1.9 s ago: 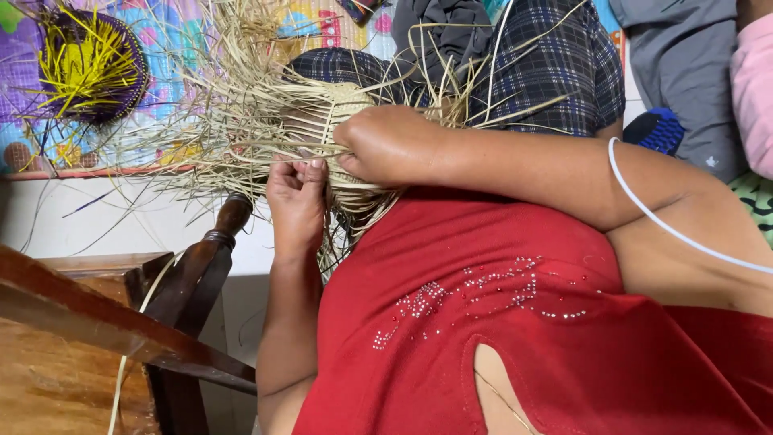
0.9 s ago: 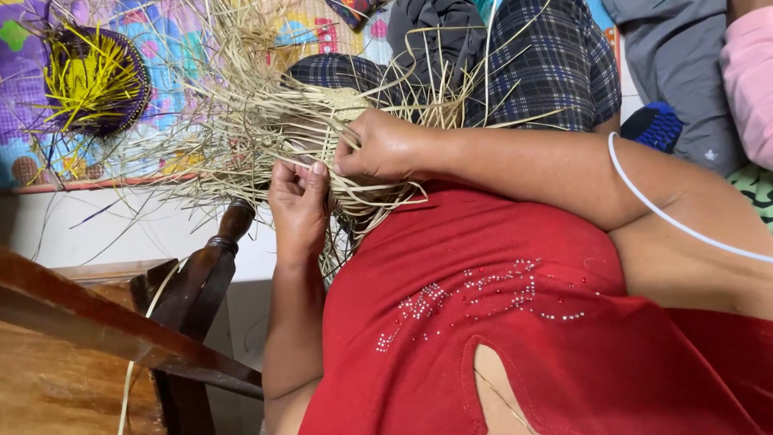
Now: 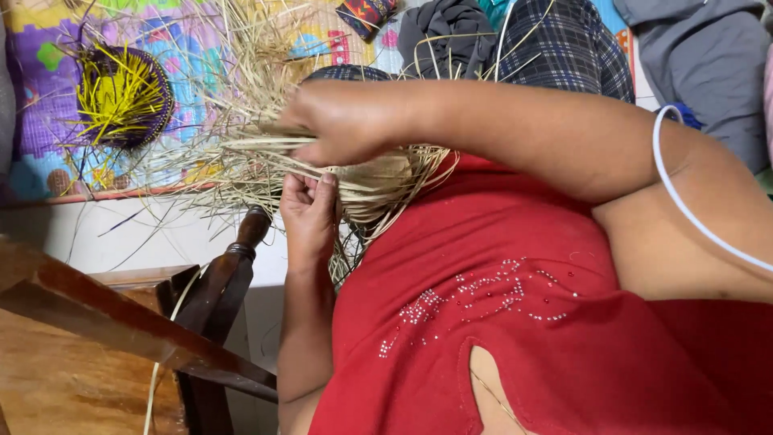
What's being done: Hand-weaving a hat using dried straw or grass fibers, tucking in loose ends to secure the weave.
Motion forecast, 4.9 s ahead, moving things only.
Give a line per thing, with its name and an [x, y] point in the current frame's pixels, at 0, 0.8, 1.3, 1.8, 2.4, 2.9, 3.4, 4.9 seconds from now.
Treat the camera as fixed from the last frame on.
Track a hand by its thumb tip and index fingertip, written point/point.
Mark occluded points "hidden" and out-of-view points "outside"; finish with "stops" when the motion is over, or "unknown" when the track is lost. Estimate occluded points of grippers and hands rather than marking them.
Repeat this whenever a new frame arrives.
partly woven straw hat: [359, 163] [359, 171] [361, 165] [364, 166] [364, 166] [347, 162] [348, 162] [343, 167]
right hand: [296, 162]/[288, 160] [317, 155]/[317, 155] [318, 167]/[320, 161] [302, 164]/[324, 159] [290, 176]/[299, 167] [363, 198]/[374, 193] [334, 187]/[337, 186] [360, 197]/[364, 195]

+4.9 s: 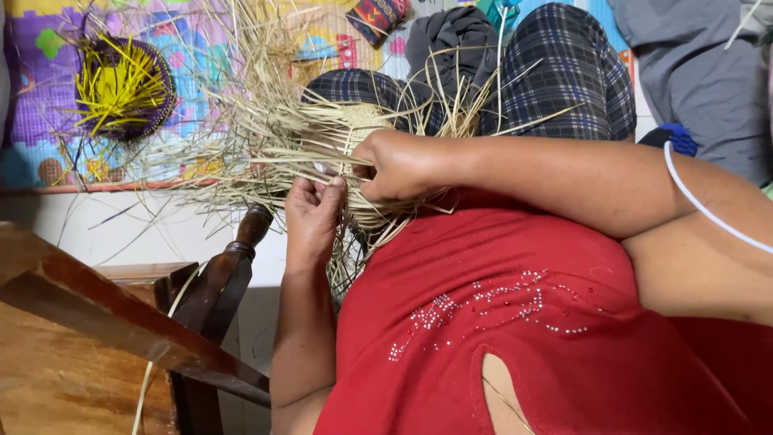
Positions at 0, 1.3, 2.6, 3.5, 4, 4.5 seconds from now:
partly woven straw hat: [355, 166] [356, 164] [358, 182] [365, 170] [358, 167] [355, 164]
right hand: [370, 197]/[374, 194] [373, 186]/[384, 186] [274, 170]/[290, 168] [309, 167]/[304, 159] [326, 173]/[336, 168] [378, 199]/[387, 191]

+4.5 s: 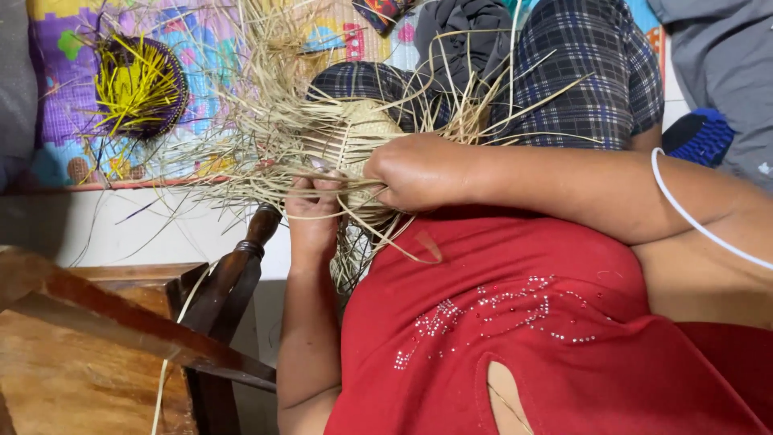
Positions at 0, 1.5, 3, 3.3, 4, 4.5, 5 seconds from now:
partly woven straw hat: [361, 163] [365, 163] [374, 165] [378, 162] [373, 162] [376, 162] [367, 161]
left hand: [336, 170]/[332, 174] [344, 163]/[334, 177] [351, 175]/[350, 183] [349, 178]/[345, 188] [344, 175]/[339, 174] [349, 170]/[337, 181] [340, 166]/[337, 177]
right hand: [384, 199]/[394, 190] [370, 174]/[385, 183] [346, 149]/[328, 151] [329, 151]/[318, 148] [322, 156]/[329, 144] [322, 157]/[318, 150] [377, 176]/[375, 172]

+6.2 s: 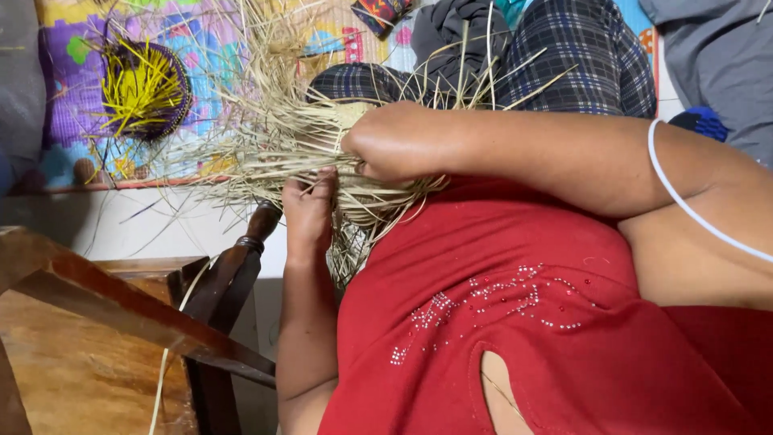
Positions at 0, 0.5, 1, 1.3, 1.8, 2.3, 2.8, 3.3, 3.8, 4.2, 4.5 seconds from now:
partly woven straw hat: [355, 164] [352, 161] [357, 160] [363, 168] [367, 168] [369, 164] [372, 166] [371, 168] [363, 167] [360, 167] [355, 164]
left hand: [329, 160]/[322, 170] [334, 167]/[324, 169] [331, 164]/[309, 160] [338, 168]/[298, 155] [336, 178]/[311, 154] [335, 176]/[317, 156] [336, 179]/[311, 154] [335, 175]/[321, 150] [333, 165]/[298, 138] [333, 169]/[305, 135] [340, 169]/[305, 154]
right hand: [365, 168]/[371, 163] [372, 159]/[363, 159] [360, 171]/[368, 164] [316, 166]/[332, 165] [337, 157]/[331, 162] [333, 165]/[324, 152] [335, 165]/[328, 157] [323, 178]/[326, 166] [357, 183]/[358, 175] [366, 177]/[363, 169] [366, 172]/[365, 155]

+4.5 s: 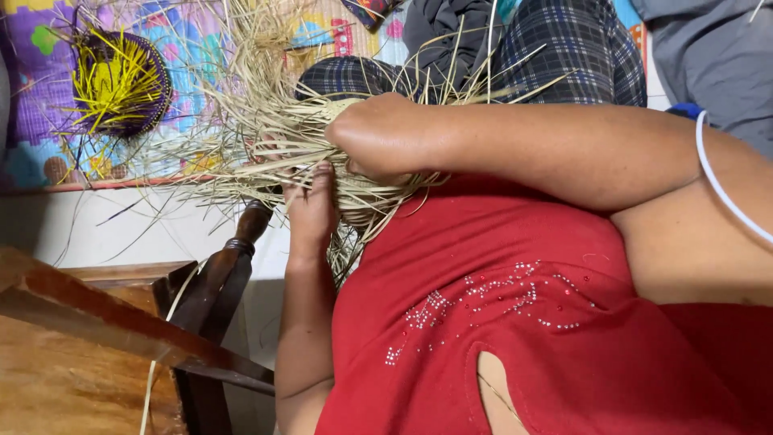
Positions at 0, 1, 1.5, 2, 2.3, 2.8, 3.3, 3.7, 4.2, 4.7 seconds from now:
partly woven straw hat: [348, 161] [357, 161] [366, 162] [368, 163] [357, 156] [365, 158] [355, 157] stops
left hand: [332, 166]/[297, 151] [327, 168]/[325, 162] [330, 170]/[303, 150] [328, 171]/[331, 170] [323, 170]/[281, 136] [332, 163]/[313, 148] [326, 165]/[324, 177] [328, 165]/[278, 140] [328, 166]/[308, 150] [328, 168]/[310, 142]
right hand: [360, 169]/[358, 152] [329, 146]/[333, 145] [318, 150]/[311, 148] [308, 155]/[306, 152] [371, 168]/[372, 165] [363, 179]/[363, 171] [369, 168]/[361, 157] [366, 145]/[357, 144] [365, 145]/[362, 149] [350, 150]/[353, 147]

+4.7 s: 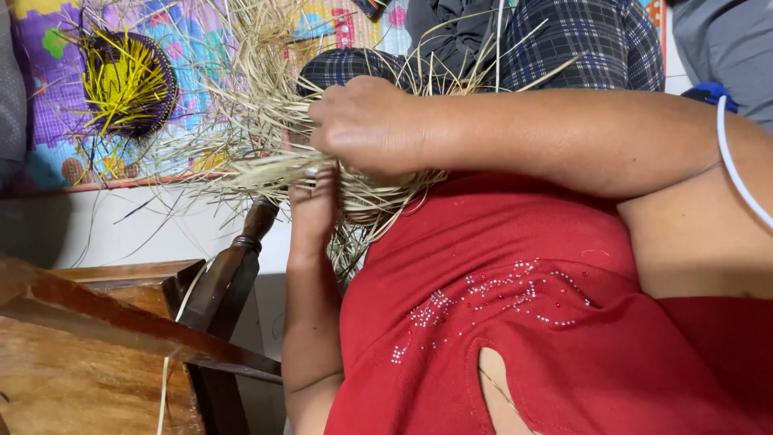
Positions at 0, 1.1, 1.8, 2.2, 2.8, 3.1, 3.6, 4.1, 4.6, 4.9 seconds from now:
partly woven straw hat: [354, 161] [364, 158] [361, 161] [372, 164] [359, 162] [354, 165] [358, 162] stops
right hand: [349, 149]/[352, 147] [332, 138]/[325, 137] [362, 157]/[359, 155] [332, 162]/[316, 148] [376, 152]/[360, 152] [374, 168]/[379, 160] [305, 149]/[316, 152] [333, 141]/[329, 143] [329, 152]/[324, 137] [307, 152]/[310, 144]

